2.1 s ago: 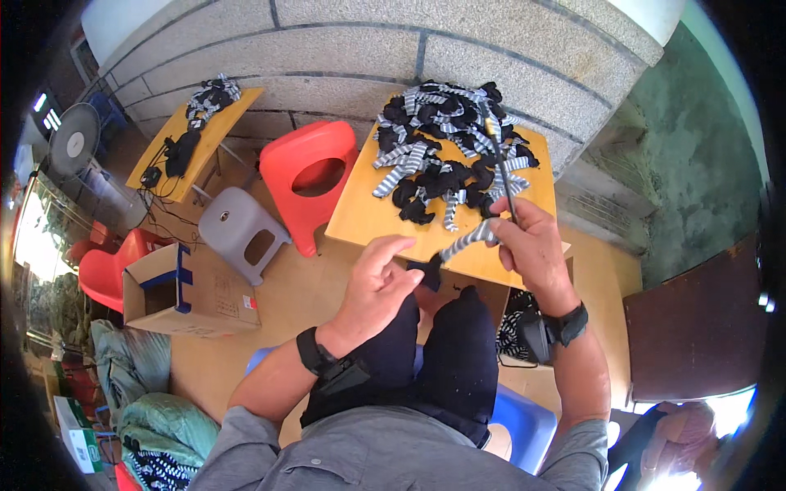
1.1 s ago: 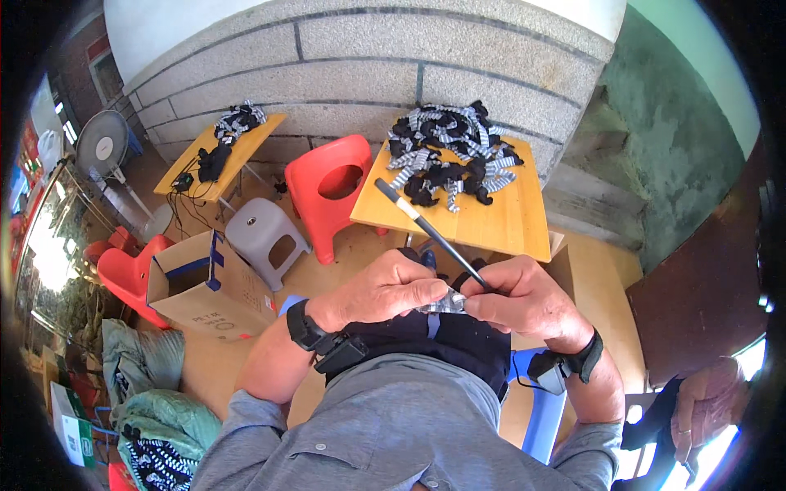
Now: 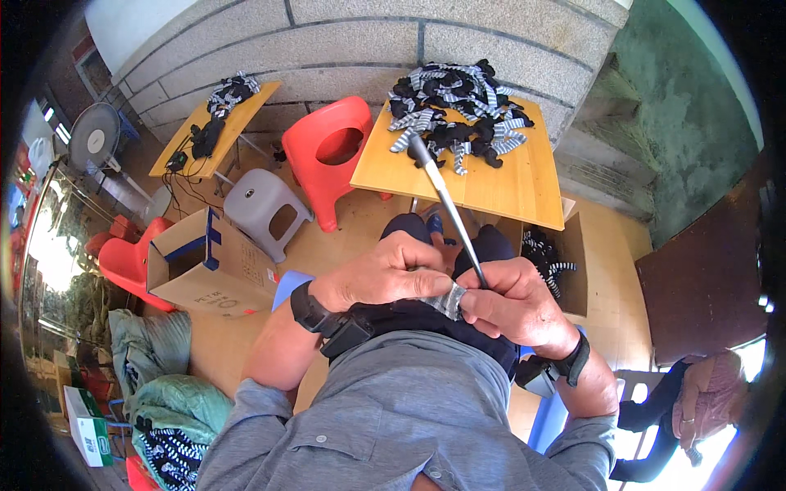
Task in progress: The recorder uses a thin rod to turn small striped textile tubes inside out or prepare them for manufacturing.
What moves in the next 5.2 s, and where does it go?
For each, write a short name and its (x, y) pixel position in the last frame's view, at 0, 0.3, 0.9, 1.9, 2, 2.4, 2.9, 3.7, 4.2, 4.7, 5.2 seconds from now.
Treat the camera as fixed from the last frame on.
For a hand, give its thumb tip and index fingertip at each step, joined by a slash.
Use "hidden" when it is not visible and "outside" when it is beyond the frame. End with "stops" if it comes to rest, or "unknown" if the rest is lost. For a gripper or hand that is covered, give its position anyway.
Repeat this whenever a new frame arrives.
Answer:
thin black rod with tape band: (453, 217) (456, 209) (424, 224) (428, 223) (431, 220) (463, 204) (475, 208) (455, 213) (452, 206) (432, 209) (437, 204)
striped fabric tube with black end: (447, 301) (456, 255) (432, 274) (433, 267) (432, 261) (424, 260) (427, 258) (423, 266) (422, 264) (417, 260) (413, 263)
left hand: (446, 289)/(431, 295) (447, 258)/(443, 255) (429, 284)/(426, 282) (424, 277)/(426, 276) (422, 270)/(427, 271) (419, 270)/(424, 274) (420, 265)/(420, 270) (413, 259)/(416, 266) (414, 257)/(420, 259) (407, 256)/(410, 259) (402, 250)/(403, 256)
right hand: (461, 305)/(456, 309) (459, 269)/(461, 274) (436, 280)/(440, 285) (429, 286)/(441, 291) (429, 281)/(438, 286) (436, 260)/(438, 265) (438, 258)/(440, 264) (430, 262)/(431, 261) (424, 263)/(434, 264) (416, 267)/(418, 260) (416, 262)/(408, 261)

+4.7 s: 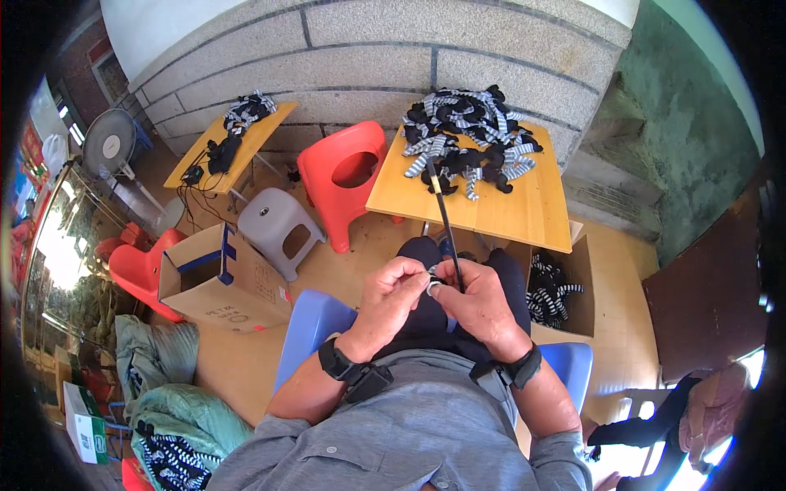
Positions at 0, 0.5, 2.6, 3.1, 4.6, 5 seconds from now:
thin black rod with tape band: (448, 233) (453, 228) (488, 231) (466, 231) (478, 230) (472, 236)
left hand: (424, 277)/(427, 279) (419, 271)/(421, 276) (415, 265)/(413, 270) (418, 272)/(420, 278) (412, 266)/(412, 273) (423, 282)/(426, 286)
right hand: (433, 288)/(434, 281) (433, 283)/(426, 281) (439, 278)/(444, 275) (451, 276)/(447, 276) (443, 281)/(449, 284) (451, 277)/(445, 271)

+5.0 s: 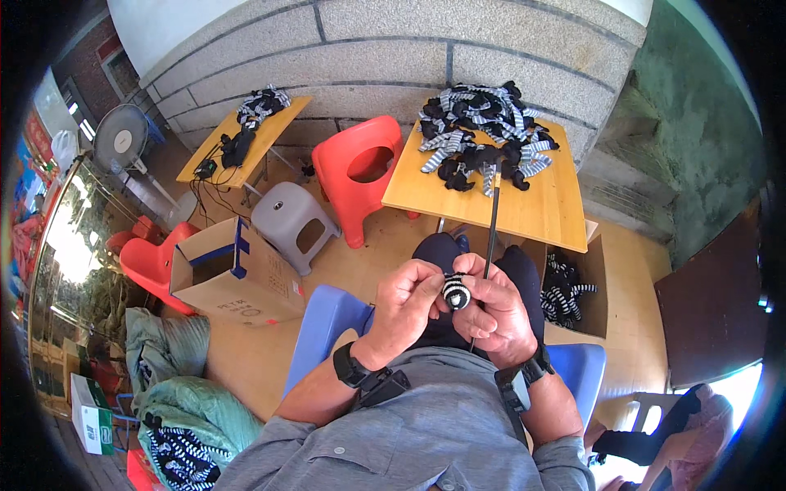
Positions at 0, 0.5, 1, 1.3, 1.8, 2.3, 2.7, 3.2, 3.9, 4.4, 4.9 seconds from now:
thin black rod with tape band: (493, 233) (503, 224) (510, 233) (513, 215) (486, 238) (480, 227) (473, 227) (487, 219) (469, 228) (482, 223) (472, 222)
striped fabric tube with black end: (454, 292) (438, 279) (451, 272) (446, 271) (443, 303) (437, 298) (432, 300) (447, 297) (439, 294) stops
left hand: (442, 279)/(444, 283) (424, 263)/(426, 266) (441, 283)/(446, 265) (436, 271)/(439, 256) (437, 275)/(449, 269) (429, 272)/(431, 262) (425, 269)/(428, 268) (430, 276)/(437, 274) (429, 277)/(429, 263) (430, 281)/(430, 271) (432, 288)/(433, 280)
right hand: (471, 275)/(465, 269) (449, 280)/(452, 272) (478, 265)/(475, 260) (468, 274)/(462, 260) (454, 295)/(457, 273) (452, 281)/(456, 279) (440, 292)/(442, 276) (453, 278)/(464, 283) (441, 285)/(450, 286) stops

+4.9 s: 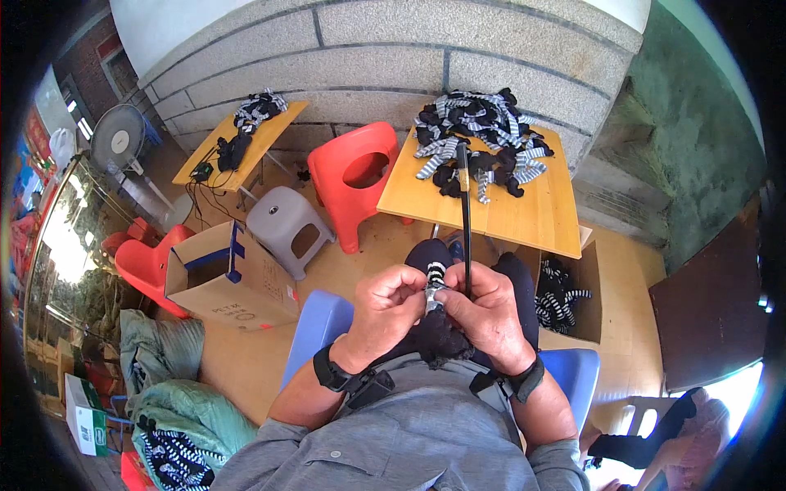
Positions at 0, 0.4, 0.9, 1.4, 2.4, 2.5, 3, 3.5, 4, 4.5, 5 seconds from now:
thin black rod with tape band: (467, 228) (448, 233) (414, 251) (394, 273) (445, 241) (475, 237) (480, 249) (493, 240) (492, 228) (516, 222) (497, 235)
striped fabric tube with black end: (435, 302) (433, 296) (436, 282) (434, 286) (433, 294) (432, 299) (437, 302) (437, 303) (442, 306) (452, 283) (435, 295)
left hand: (427, 293)/(427, 285) (422, 294)/(425, 290) (429, 290)/(429, 282) (423, 282)/(423, 278) (426, 282)/(428, 282) (422, 280)/(426, 280) (424, 283)/(431, 282) (427, 282)/(433, 277) (431, 290)/(437, 276) (441, 335)/(435, 263) (413, 282)/(412, 278)
right hand: (438, 293)/(446, 290) (442, 290)/(454, 292) (449, 288)/(452, 283) (434, 308)/(442, 305) (440, 301)/(446, 297) (441, 306)/(451, 300) (443, 309)/(456, 299) (445, 306)/(455, 292) (462, 298)/(466, 303) (472, 283)/(476, 291) (458, 299)/(467, 302)

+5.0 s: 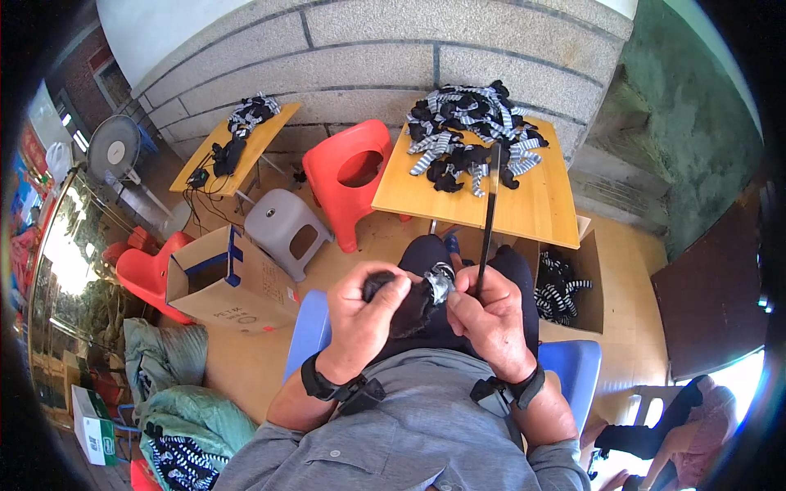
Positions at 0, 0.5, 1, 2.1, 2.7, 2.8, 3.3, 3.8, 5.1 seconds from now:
thin black rod with tape band: (488, 228) (467, 234) (466, 237) (450, 251) (473, 241) (471, 243) (424, 263) (461, 254) (435, 261)
striped fabric tube with black end: (426, 291) (433, 292) (434, 302) (433, 312) (434, 320) (440, 325) (444, 326) (442, 324) (453, 321)
left hand: (403, 279)/(403, 275) (423, 294)/(419, 285) (404, 290)/(422, 285) (427, 296)/(429, 291) (428, 301)/(433, 298) (429, 304)/(435, 302) (432, 303)/(438, 304) stops
right hand: (450, 294)/(459, 297) (443, 304)/(450, 292) (453, 302)/(447, 299) (449, 309)/(448, 295) (435, 315)/(455, 313) (438, 319)/(458, 316) (450, 327)/(452, 310) (445, 317)/(459, 305) (451, 312)/(461, 304)

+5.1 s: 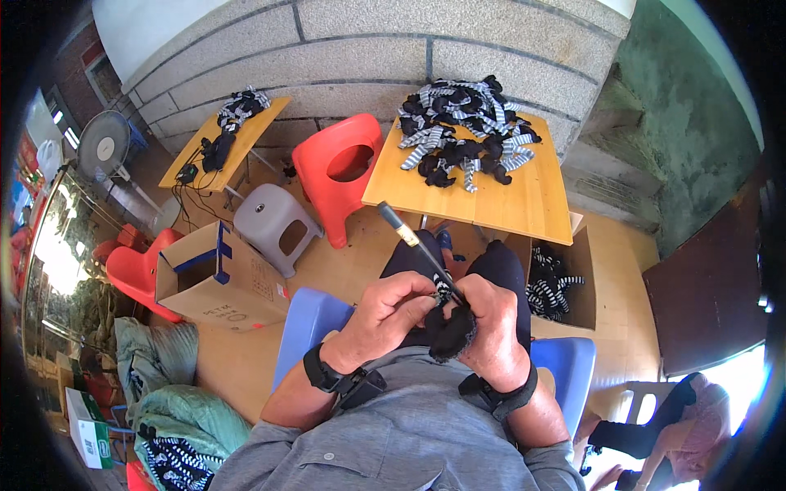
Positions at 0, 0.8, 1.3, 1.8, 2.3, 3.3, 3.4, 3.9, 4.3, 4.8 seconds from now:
thin black rod with tape band: (429, 258) (435, 244) (447, 248) (445, 234) (450, 203) (450, 219) (450, 221) (465, 241) (459, 237) (422, 258)
striped fabric tube with black end: (447, 319) (423, 300) (442, 315) (445, 304) (433, 272) (416, 289) (415, 289) (423, 289) (433, 287) (425, 298)
left hand: (430, 301)/(437, 299) (427, 308)/(428, 298) (427, 303)/(427, 305) (427, 310)/(423, 314) (420, 292)/(418, 299) (412, 286)/(413, 270) (411, 284)/(413, 269) (416, 291)/(413, 270) (424, 297)/(422, 273) (419, 299)/(423, 278)
right hand: (444, 310)/(455, 302) (439, 310)/(444, 301) (443, 318)/(446, 305) (435, 314)/(438, 289) (438, 279)/(438, 264) (438, 295)/(446, 285) (438, 297)/(445, 288) (434, 299)/(442, 293) (444, 297)/(448, 294) (440, 307)/(442, 300)

